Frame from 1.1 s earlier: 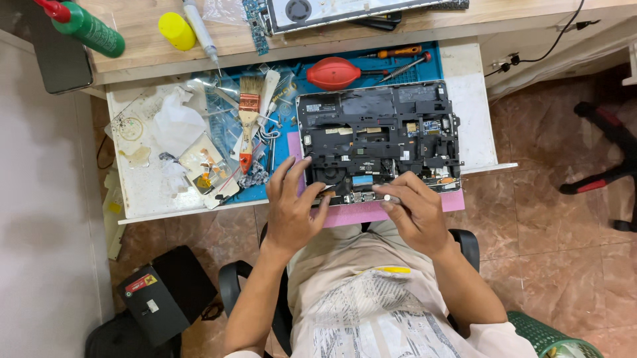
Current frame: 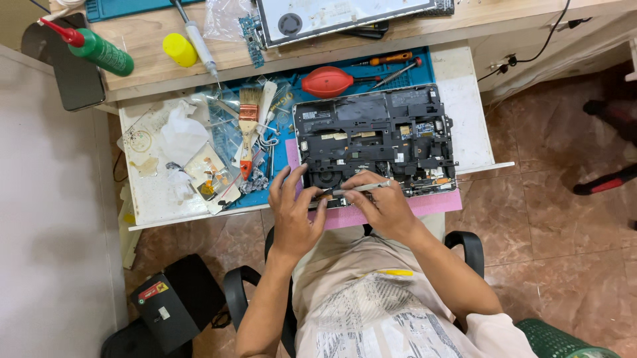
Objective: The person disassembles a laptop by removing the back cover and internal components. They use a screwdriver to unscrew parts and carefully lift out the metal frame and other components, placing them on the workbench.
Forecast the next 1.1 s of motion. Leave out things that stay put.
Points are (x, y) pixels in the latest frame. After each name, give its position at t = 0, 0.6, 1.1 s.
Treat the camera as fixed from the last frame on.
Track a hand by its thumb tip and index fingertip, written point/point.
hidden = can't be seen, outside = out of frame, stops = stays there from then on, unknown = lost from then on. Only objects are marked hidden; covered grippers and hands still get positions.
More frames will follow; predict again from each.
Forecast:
silver precision screwdriver: (363, 187) (342, 182) (334, 168)
left hand: (322, 198)/(320, 193) (323, 200)/(308, 199) (322, 199)/(313, 193)
right hand: (347, 188)/(342, 187) (327, 181)/(329, 180) (318, 172)/(323, 178)

